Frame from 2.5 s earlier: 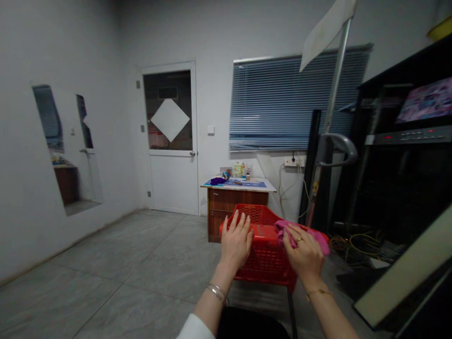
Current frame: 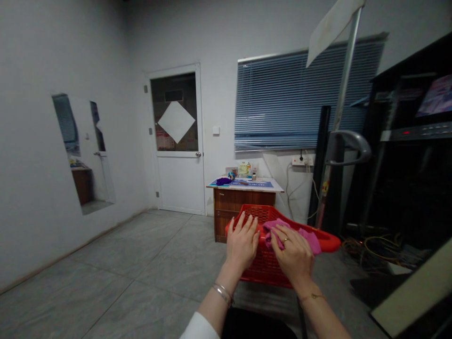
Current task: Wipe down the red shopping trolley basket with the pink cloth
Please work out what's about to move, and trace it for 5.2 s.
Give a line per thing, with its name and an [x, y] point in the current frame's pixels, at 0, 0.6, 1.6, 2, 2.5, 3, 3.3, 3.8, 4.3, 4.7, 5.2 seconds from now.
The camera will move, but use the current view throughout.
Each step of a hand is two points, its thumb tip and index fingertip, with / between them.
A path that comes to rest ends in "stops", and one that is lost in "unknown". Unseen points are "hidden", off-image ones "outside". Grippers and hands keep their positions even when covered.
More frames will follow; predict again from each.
pink cloth: [291, 234] [288, 234] [318, 240] [318, 239] [317, 243] [317, 245] [301, 242] [313, 244] [305, 252] [300, 249] [310, 248]
left hand: [257, 233]/[259, 220] [257, 233]/[260, 221] [256, 233]/[259, 221] [254, 228]/[254, 217] [277, 235]/[274, 222] [272, 235]/[271, 222] [270, 233]/[271, 224] [272, 235]/[273, 227] [256, 236]/[263, 230] [258, 236]/[264, 230] [263, 235]/[267, 228]
right hand: [275, 236]/[273, 230] [272, 236]/[269, 229] [304, 232]/[304, 228] [301, 233]/[303, 230] [298, 236]/[299, 234] [304, 240]/[303, 234] [283, 243]/[281, 234] [310, 238]/[308, 233] [290, 251]/[291, 241] [272, 246]/[278, 235] [292, 239]/[294, 234]

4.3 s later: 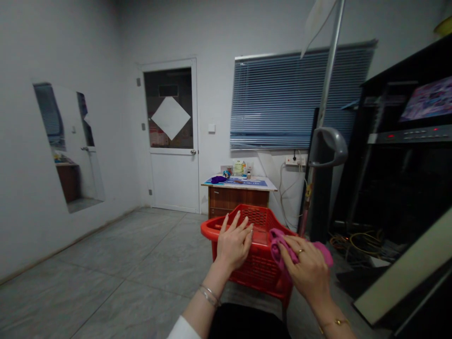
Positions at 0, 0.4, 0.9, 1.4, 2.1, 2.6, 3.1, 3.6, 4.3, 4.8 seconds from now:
red shopping trolley: [257, 252] [256, 253] [257, 251] [256, 245] stops
pink cloth: [295, 247] [291, 244] [300, 243] [292, 234] [289, 228] [285, 229] [286, 229] [291, 230] stops
left hand: [250, 232]/[256, 226] [252, 232]/[257, 226] [256, 231]/[260, 225] [252, 224]/[257, 219] [260, 220]/[261, 214] stops
right hand: [282, 246]/[283, 236] [264, 241]/[271, 231] [284, 234]/[285, 230] [285, 226]/[285, 224] [283, 223]/[283, 221] [276, 226]/[273, 218] [270, 227]/[266, 217] [283, 225]/[281, 221] [290, 224]/[286, 219] [281, 225]/[280, 221]

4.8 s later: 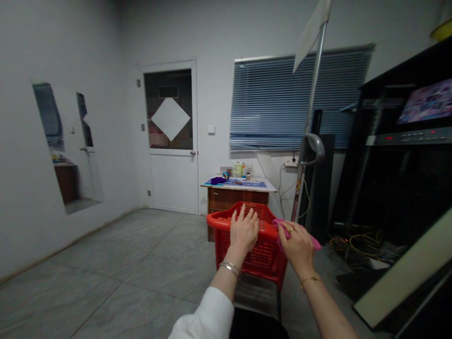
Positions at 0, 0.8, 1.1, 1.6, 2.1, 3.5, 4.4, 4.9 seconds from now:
right hand: [281, 228]/[280, 223] [290, 225]/[288, 222] [277, 231]/[276, 225] [283, 224]/[286, 221] [294, 221]/[295, 220] [287, 224]/[288, 222] [271, 232]/[271, 224] [287, 235]/[287, 226]

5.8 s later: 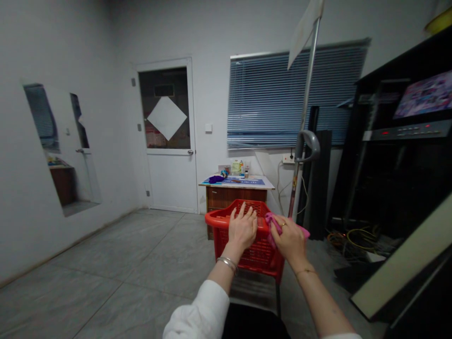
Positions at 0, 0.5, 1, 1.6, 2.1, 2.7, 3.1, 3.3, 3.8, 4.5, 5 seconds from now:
pink cloth: [281, 227] [285, 229] [288, 230] [292, 231] [290, 228] [288, 226] [282, 226] [288, 226] [286, 225] [288, 225] [285, 227]
right hand: [272, 224]/[272, 216] [268, 233]/[269, 221] [273, 238]/[272, 224] [280, 237]/[280, 224] [285, 227]/[286, 217] [287, 228]/[288, 217] [276, 224]/[275, 216] [291, 225]/[292, 217] [289, 222]/[290, 215] [288, 217]/[287, 216] [272, 230]/[271, 220]

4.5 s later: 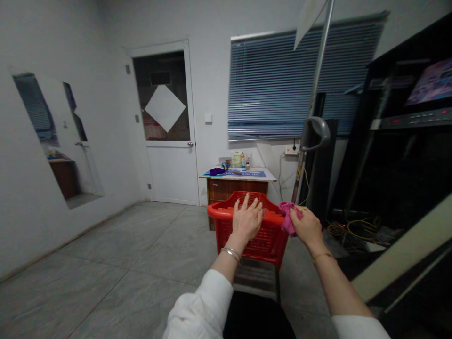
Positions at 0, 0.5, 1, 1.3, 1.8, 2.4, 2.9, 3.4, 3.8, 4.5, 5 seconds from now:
red shopping trolley: [255, 234] [255, 234] [253, 234] [254, 235] [255, 235] [259, 232] [257, 236] [260, 236] [265, 234] [267, 238] [264, 240]
pink cloth: [290, 217] [288, 219] [297, 220] [289, 220] [294, 224] [282, 225] [276, 233] [277, 208] [256, 212] [232, 204] [234, 222]
left hand: [261, 211]/[264, 205] [260, 211]/[263, 205] [259, 212]/[263, 206] [258, 213]/[262, 206] [263, 214]/[264, 207] [252, 211]/[256, 204] [255, 218]/[261, 212] [254, 220]/[262, 214] [230, 210]/[236, 204] [218, 212]/[221, 200] [222, 229]/[216, 206]
right hand: [291, 209]/[289, 208] [273, 222]/[273, 212] [301, 218]/[300, 212] [274, 222]/[274, 215] [291, 217]/[290, 216] [278, 225]/[276, 217] [280, 236]/[281, 226] [287, 203]/[281, 200] [260, 208]/[259, 205] [233, 198]/[235, 192] [235, 218]/[237, 218]

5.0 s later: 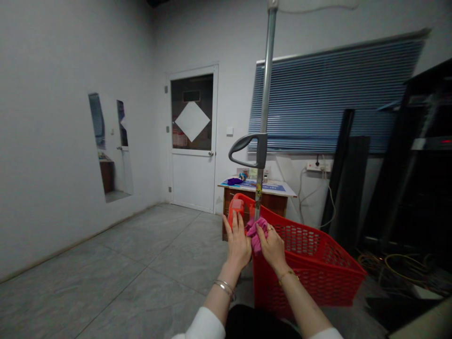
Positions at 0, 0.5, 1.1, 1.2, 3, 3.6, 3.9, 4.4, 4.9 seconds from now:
red shopping trolley: [287, 254] [293, 260] [295, 266] stops
pink cloth: [257, 232] [254, 231] [254, 208] [254, 202] [257, 202] [259, 203] [256, 219] [259, 202] [261, 196]
left hand: [244, 237]/[241, 214] [241, 235]/[238, 213] [241, 241]/[239, 223] [240, 241]/[239, 223] [240, 246]/[243, 224] stops
right hand: [259, 228]/[259, 228] [256, 227]/[259, 228] [256, 204]/[257, 205] [256, 198]/[257, 200] [257, 198]/[259, 193] [258, 198]/[261, 194] [258, 211]/[259, 208] [259, 193]/[262, 188] [260, 191]/[262, 188]

